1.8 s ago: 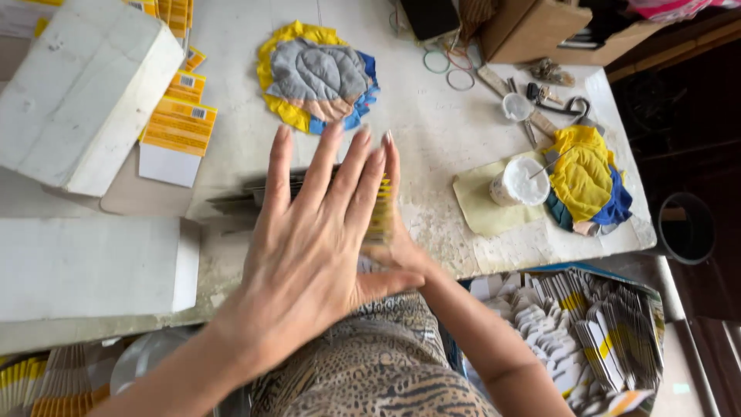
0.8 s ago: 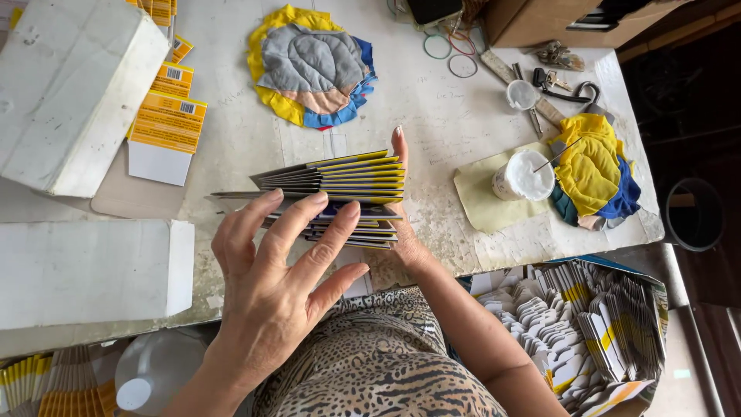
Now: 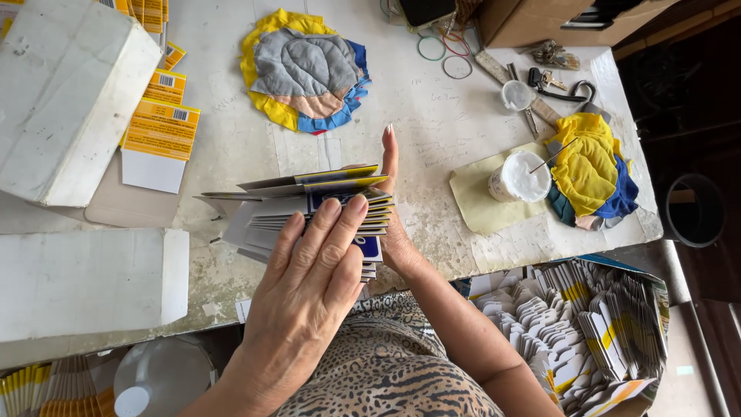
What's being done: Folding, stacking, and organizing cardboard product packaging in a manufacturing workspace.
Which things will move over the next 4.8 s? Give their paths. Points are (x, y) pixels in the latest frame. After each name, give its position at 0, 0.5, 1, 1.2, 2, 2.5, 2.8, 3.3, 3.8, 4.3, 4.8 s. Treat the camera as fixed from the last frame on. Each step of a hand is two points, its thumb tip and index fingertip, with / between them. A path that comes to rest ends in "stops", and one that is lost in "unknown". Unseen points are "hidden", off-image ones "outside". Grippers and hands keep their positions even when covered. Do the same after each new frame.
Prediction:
white rectangular block: (90, 281) (90, 281) (90, 281) (90, 281) (90, 281) (90, 281) (90, 281) (30, 275) outside outside outside
stack of flat yellow cartons: (324, 222) (324, 221) (315, 201) (313, 206) (334, 219) (301, 243) outside outside outside outside outside
left hand: (361, 268)/(352, 244) (357, 276)/(354, 250) (333, 226)/(354, 201) (330, 216)/(334, 158) (304, 276)/(281, 225) (267, 295)/(256, 263) outside/(4, 356) outside outside outside (23, 247)/outside
right hand: (335, 197)/(395, 136) (331, 207)/(395, 137) (319, 201)/(389, 121) (314, 214)/(426, 150) (383, 212)/(391, 172) (338, 248)/(343, 164) (121, 290)/(100, 118) outside outside outside (221, 174)/(217, 81)

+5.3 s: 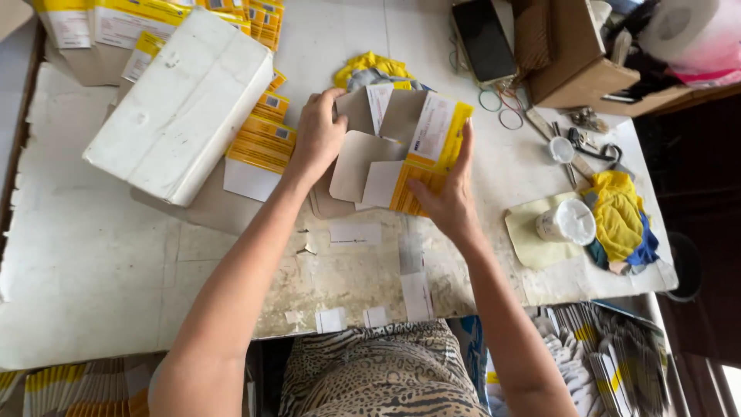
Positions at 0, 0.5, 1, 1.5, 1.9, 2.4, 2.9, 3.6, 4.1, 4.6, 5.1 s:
white rectangular block: (179, 107) (179, 107) (179, 107) (57, 139) outside (248, 233) (259, 234) (204, 225) stops
stack of flat yellow cartons: (399, 148) (388, 160) (382, 184) (255, 172) (183, 153) (164, 123) (172, 119) (445, 198) (470, 237) (493, 214) (486, 213)
left hand: (345, 114)/(337, 87) (333, 126)/(339, 102) (253, 134)/(177, 32) (128, 188)/outside (115, 272)/outside (234, 292)/(196, 222) (248, 288)/(227, 233) (378, 184)/(381, 129) (420, 221)/(404, 174) (553, 269)/(552, 221) (550, 278)/(543, 232)
right hand: (420, 182)/(478, 128) (450, 152)/(536, 110) (391, 211)/(431, 138) (278, 174)/(278, 62) (190, 136)/outside (191, 133)/outside (219, 161)/(181, 33) (436, 223)/(497, 156) (461, 258)/(535, 187) (439, 237)/(464, 199) (462, 234)/(517, 175)

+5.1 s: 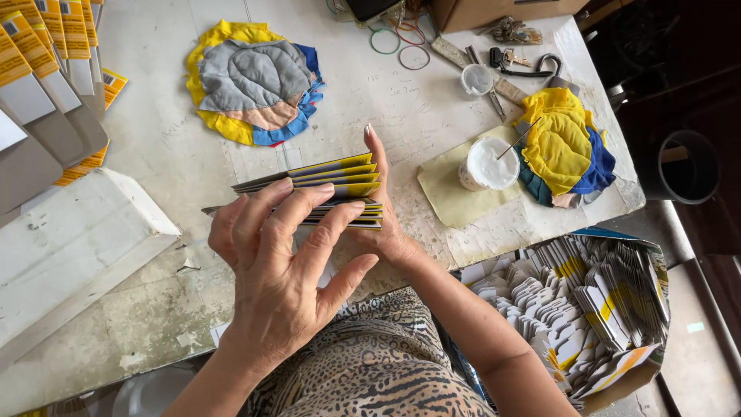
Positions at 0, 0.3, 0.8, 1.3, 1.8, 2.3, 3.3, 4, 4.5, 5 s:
stack of flat yellow cartons: (324, 191) (320, 193) (311, 192) (347, 181) (344, 182) (333, 197) (306, 234) (197, 358) outside outside
stack of flat yellow cartons: (37, 104) (37, 104) (37, 104) outside (20, 131) (10, 90) outside stops
left hand: (370, 256)/(343, 207) (372, 256)/(346, 214) (371, 265)/(342, 203) outside outside outside (258, 306)/(208, 191) (268, 334)/(212, 297) outside outside
right hand: (320, 216)/(373, 134) (325, 212)/(371, 128) (324, 206)/(371, 129) (347, 210)/(351, 194) (348, 214)/(355, 192) (335, 222)/(350, 188) (316, 237)/(321, 228) (291, 309)/(257, 180) outside outside

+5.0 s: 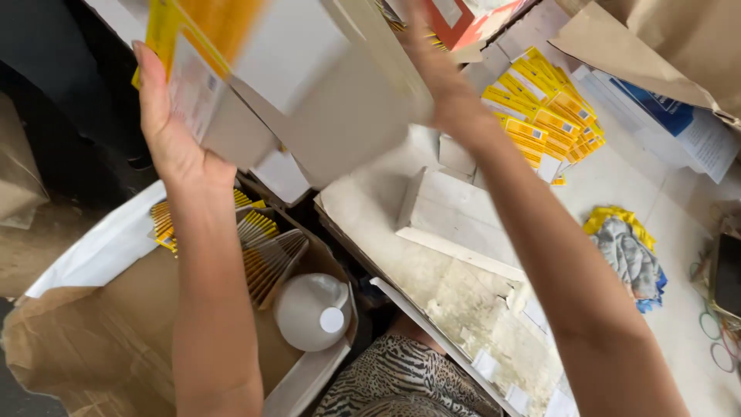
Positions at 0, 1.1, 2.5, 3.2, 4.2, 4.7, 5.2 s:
white rectangular block: hidden (297, 23) (283, 111) stops
stack of flat yellow cartons: (266, 81) (255, 96) (337, 94) stops
stack of flat yellow cartons: (521, 139) (521, 139) (524, 157) (528, 155) (705, 375) (673, 374) (681, 371)
left hand: (133, 58)/(179, 22) (226, 60)/(236, 67) (473, 140)/(465, 118) (491, 139)/(491, 117) outside/(717, 310) outside outside
right hand: (385, 90)/(401, 2) (315, 68)/outside (532, 112)/(563, 78) (521, 152)/(573, 96) (636, 384)/(733, 389) (607, 360)/(675, 354) (629, 362)/(701, 352)

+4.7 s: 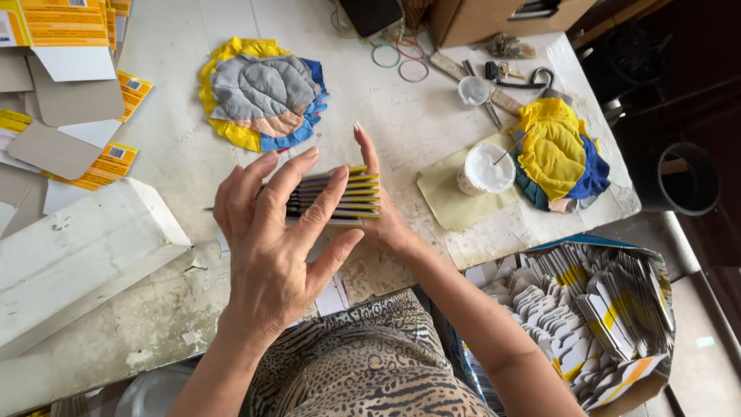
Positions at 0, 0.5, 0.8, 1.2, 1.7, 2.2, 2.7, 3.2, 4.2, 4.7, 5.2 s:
stack of flat yellow cartons: (330, 195) (324, 190) (320, 191) (320, 190) (322, 201) (348, 205) (375, 207) (346, 224) (335, 213) (357, 231) (275, 226)
bunch of flat yellow cartons: (58, 44) (58, 44) (58, 44) (58, 44) (58, 44) (32, 37) (101, 69) (126, 69) (22, 13) stops
left hand: (360, 234)/(342, 178) (362, 242)/(349, 192) (364, 248)/(347, 198) (352, 240)/(346, 196) (353, 246)/(343, 195) outside (47, 42)/outside (25, 1)/outside (326, 245)/(256, 158) (288, 294)/(275, 272) (222, 336)/(209, 297)
right hand: (320, 212)/(366, 134) (320, 203)/(366, 119) (323, 202)/(363, 123) (318, 212)/(368, 124) (322, 207)/(362, 132) (323, 211)/(367, 137) (314, 207)/(300, 160) (320, 224)/(358, 138) (334, 241)/(392, 165) (397, 254)/(399, 160) (312, 258)/(299, 153)

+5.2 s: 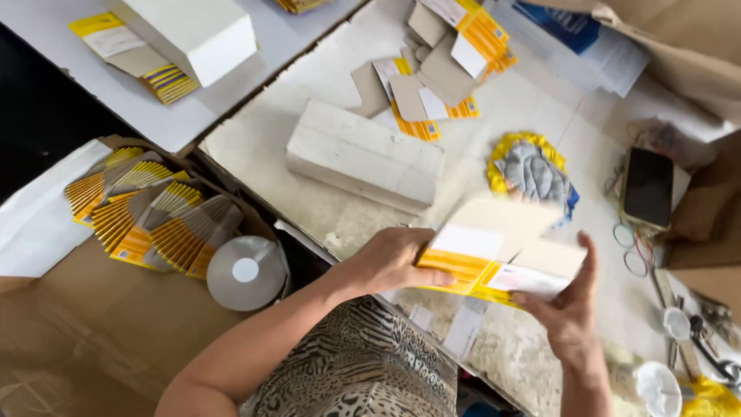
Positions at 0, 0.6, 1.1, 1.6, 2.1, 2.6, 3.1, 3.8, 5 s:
white rectangular block: (191, 29) (191, 29) (203, 15) outside outside outside outside outside hidden
stack of flat yellow cartons: (500, 255) (83, 16) outside (146, 18) (142, 52) (208, 27) (208, 27) (208, 27) hidden
bunch of flat yellow cartons: (461, 44) (461, 44) (461, 44) (461, 44) (461, 44) (461, 44) (456, 51) (439, 74) (599, 142)
left hand: (449, 282)/(448, 253) outside (54, 9)/outside (73, 19)/(102, 15) (122, 21)/(115, 10) (142, 28)/outside (401, 57)/(390, 38) (425, 70)/(401, 39) unknown
right hand: (515, 299)/(581, 235) (213, 6)/outside (160, 35)/outside outside (135, 4)/outside (334, 25)/outside (467, 40)/(511, 12) (454, 54)/(494, 8) (591, 181)/(662, 164)

